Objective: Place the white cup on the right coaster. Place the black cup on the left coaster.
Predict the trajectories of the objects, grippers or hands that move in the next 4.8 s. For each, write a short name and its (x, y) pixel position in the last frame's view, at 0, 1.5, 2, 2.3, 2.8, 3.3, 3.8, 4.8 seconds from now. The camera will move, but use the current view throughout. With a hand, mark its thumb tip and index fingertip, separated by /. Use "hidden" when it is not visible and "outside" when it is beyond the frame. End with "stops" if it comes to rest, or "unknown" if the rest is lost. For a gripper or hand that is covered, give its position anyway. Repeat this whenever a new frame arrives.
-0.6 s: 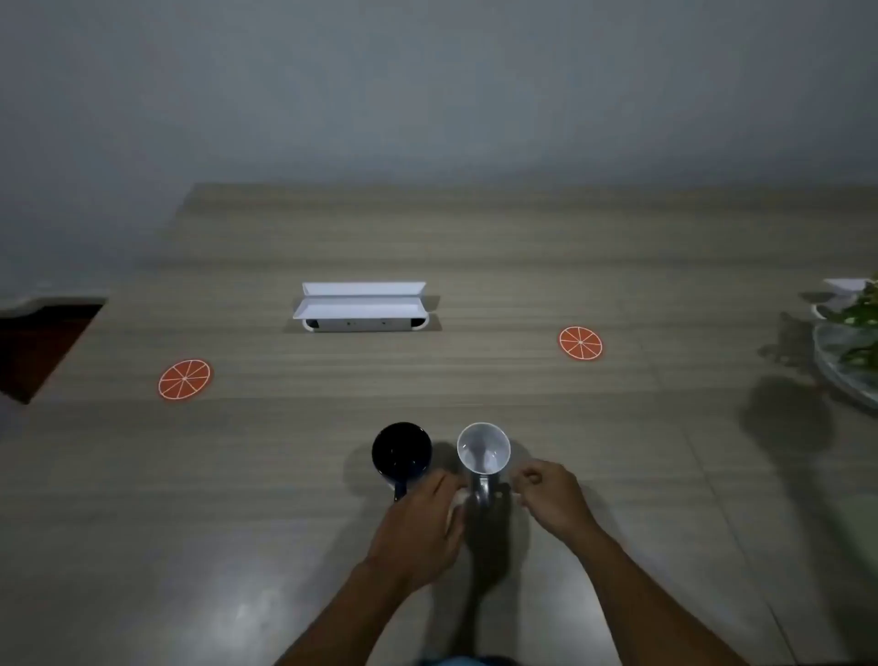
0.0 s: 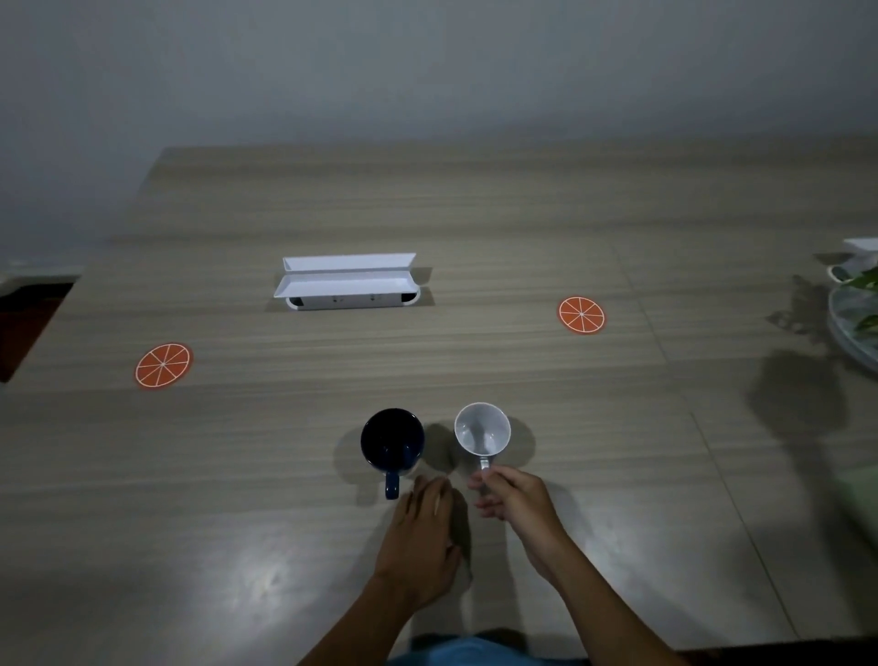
white cup: (483, 434) (596, 294) (593, 298) stops
left hand: (458, 543)/(451, 484) (530, 430)/(499, 387) (529, 428)/(500, 387) (528, 429)/(500, 388) (515, 445)/(494, 408) (459, 539)/(448, 491) (420, 539)/(417, 504) (386, 485)/(395, 489)
right hand: (485, 475)/(472, 480) (598, 322)/(589, 318) (596, 320)/(586, 317) (594, 324)/(589, 318) (577, 413)/(574, 396) (498, 506)/(520, 459) (489, 514)/(513, 469) (470, 518)/(486, 479)

